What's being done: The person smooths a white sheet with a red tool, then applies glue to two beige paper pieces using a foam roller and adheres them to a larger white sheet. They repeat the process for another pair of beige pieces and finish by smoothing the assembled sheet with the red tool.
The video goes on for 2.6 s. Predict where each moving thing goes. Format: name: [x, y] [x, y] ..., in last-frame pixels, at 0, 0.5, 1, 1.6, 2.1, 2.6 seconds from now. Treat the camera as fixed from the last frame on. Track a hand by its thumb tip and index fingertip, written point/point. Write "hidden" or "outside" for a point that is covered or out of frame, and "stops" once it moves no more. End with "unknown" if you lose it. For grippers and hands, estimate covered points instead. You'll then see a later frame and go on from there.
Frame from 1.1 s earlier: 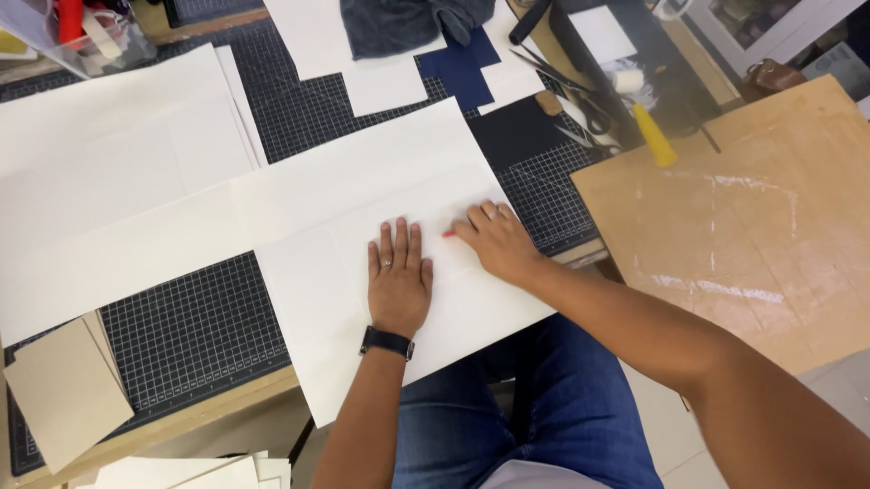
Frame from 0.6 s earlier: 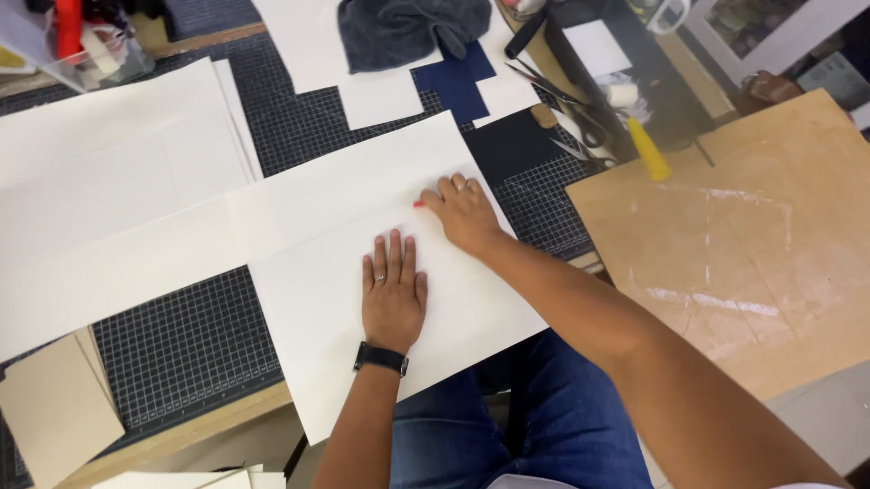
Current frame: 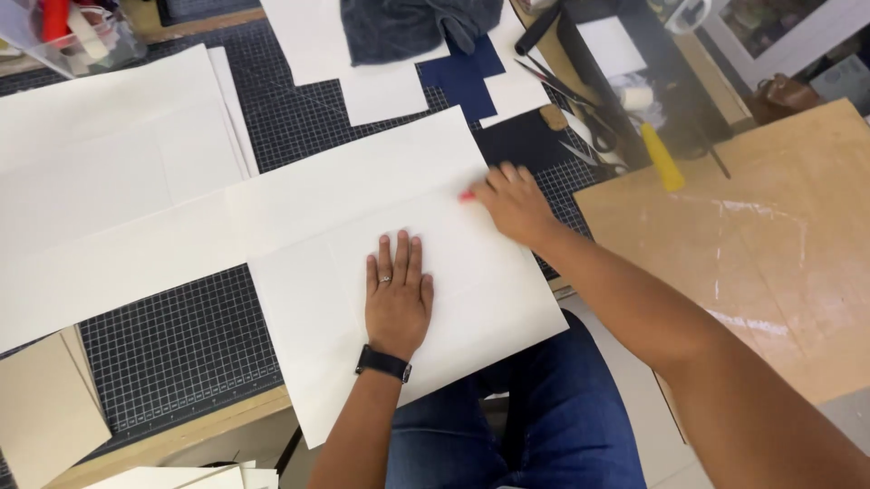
red plastic smoothing tool: [470, 196] [490, 246] [503, 161] [480, 159] [461, 169] [428, 183]
left hand: [427, 280]/[417, 244] [429, 279]/[418, 242] [433, 261]/[420, 230] [445, 249]/[430, 215] stops
right hand: [480, 201]/[474, 196] [500, 238]/[494, 231] [495, 174]/[506, 166] [485, 169]/[492, 161] [472, 171]/[471, 163] [438, 189]/[433, 178]

